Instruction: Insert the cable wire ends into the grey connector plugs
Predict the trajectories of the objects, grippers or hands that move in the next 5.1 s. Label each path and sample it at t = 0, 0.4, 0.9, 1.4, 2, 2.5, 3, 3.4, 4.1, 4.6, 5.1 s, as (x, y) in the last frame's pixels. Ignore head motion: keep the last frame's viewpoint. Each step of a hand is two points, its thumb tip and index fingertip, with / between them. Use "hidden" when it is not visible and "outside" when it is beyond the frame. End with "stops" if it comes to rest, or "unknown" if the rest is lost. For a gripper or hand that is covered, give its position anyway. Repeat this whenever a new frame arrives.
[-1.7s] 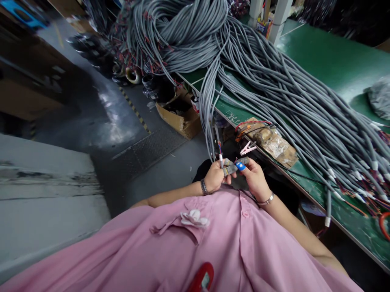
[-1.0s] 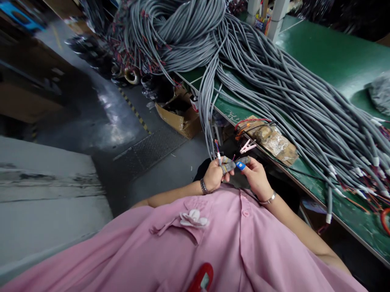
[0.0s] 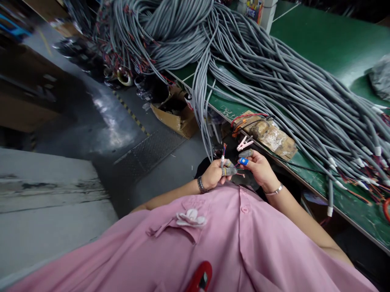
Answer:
left hand: (237, 169)/(232, 173) (234, 167)/(230, 170) (235, 158)/(233, 162) (234, 155)/(234, 159) (233, 159)/(231, 162) (235, 154)/(232, 158) (235, 155)/(233, 160) (231, 156)/(229, 161) (232, 154)/(230, 158) (230, 156)/(228, 160) (233, 154)/(230, 158)
right hand: (240, 161)/(243, 157) (242, 158)/(245, 156) (252, 141)/(242, 147) (251, 137)/(242, 143) (254, 139)/(242, 145) (253, 137)/(241, 143) (252, 135)/(244, 141) (258, 136)/(241, 144) (250, 138)/(243, 142) stops

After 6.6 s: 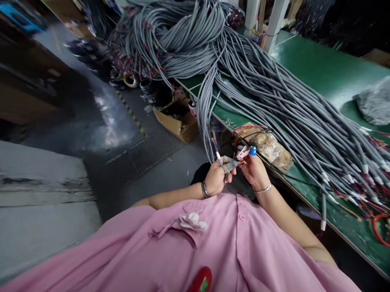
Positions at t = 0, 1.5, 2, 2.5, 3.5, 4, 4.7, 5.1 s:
left hand: (236, 162)/(232, 166) (236, 168)/(233, 174) (239, 177)/(236, 183) (234, 171)/(232, 175) (230, 166)/(229, 170) (231, 167)/(230, 173) (231, 167)/(230, 173) (232, 172)/(231, 176)
right hand: (254, 148)/(243, 154) (241, 170)/(240, 167) (236, 171)/(237, 174) (236, 168)/(237, 169) (237, 167)/(239, 170) (248, 164)/(244, 169) (237, 170)/(238, 171) (255, 157)/(243, 163)

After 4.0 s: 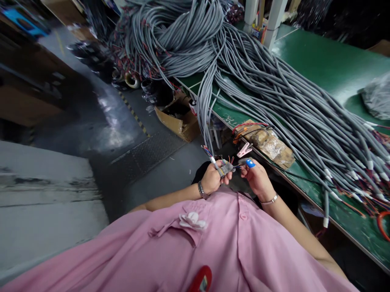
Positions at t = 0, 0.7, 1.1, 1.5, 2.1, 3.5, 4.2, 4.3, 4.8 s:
right hand: (248, 161)/(244, 166) (237, 167)/(238, 168) (255, 154)/(243, 160) (254, 150)/(245, 155) (255, 146)/(244, 151) (253, 145)/(244, 150) (253, 147)/(244, 150) (255, 147)/(244, 151) (254, 149)/(244, 154)

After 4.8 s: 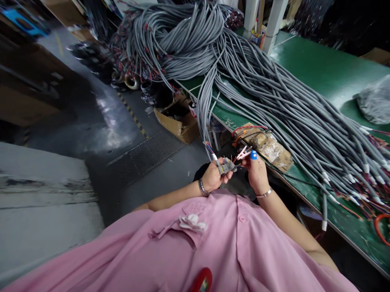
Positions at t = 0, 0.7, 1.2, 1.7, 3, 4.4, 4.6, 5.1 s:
left hand: (231, 164)/(232, 167) (232, 163)/(233, 166) (233, 162)/(234, 166) (233, 163)/(232, 168) (233, 164)/(232, 169) (235, 167)/(231, 175) (235, 168)/(232, 175) (231, 168)/(230, 173)
right hand: (254, 152)/(244, 157) (252, 148)/(244, 153) (253, 148)/(244, 154) (256, 149)/(244, 155) (257, 149)/(243, 155) (243, 168)/(240, 165) (237, 169)/(238, 171) (235, 165)/(236, 168)

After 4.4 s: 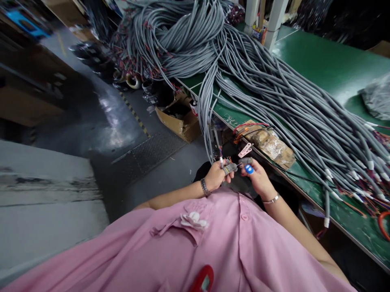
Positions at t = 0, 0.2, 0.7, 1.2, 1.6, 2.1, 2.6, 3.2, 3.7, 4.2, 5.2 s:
left hand: (236, 164)/(233, 172) (237, 165)/(234, 172) (232, 165)/(231, 170) (231, 164)/(230, 167) (233, 164)/(231, 169) (232, 162)/(230, 167) (235, 163)/(234, 168) stops
right hand: (244, 165)/(241, 163) (238, 166)/(239, 167) (236, 162)/(237, 165) (237, 163)/(238, 166) (237, 163)/(239, 166) (238, 164)/(239, 167) (247, 152)/(242, 155) (254, 146)/(246, 151) stops

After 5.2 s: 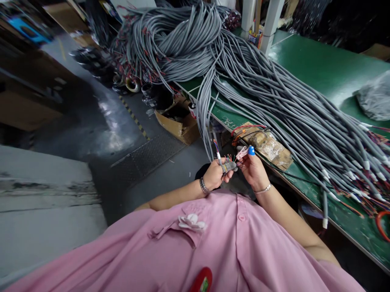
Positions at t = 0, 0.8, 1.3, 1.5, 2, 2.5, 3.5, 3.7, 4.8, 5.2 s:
left hand: (235, 163)/(234, 168) (231, 159)/(231, 163) (233, 160)/(232, 164) (232, 161)/(231, 165) (232, 161)/(232, 165) (233, 168)/(231, 174) (236, 171)/(234, 176) (231, 166)/(229, 172) (234, 160)/(233, 166) (233, 163)/(231, 168)
right hand: (252, 148)/(243, 153) (249, 150)/(246, 157) (252, 147)/(245, 151) (251, 147)/(245, 151) (252, 147)/(245, 151) (242, 161)/(238, 166) (236, 166)/(237, 169) (236, 166)/(237, 169) (251, 146)/(242, 152) (254, 147)/(243, 154)

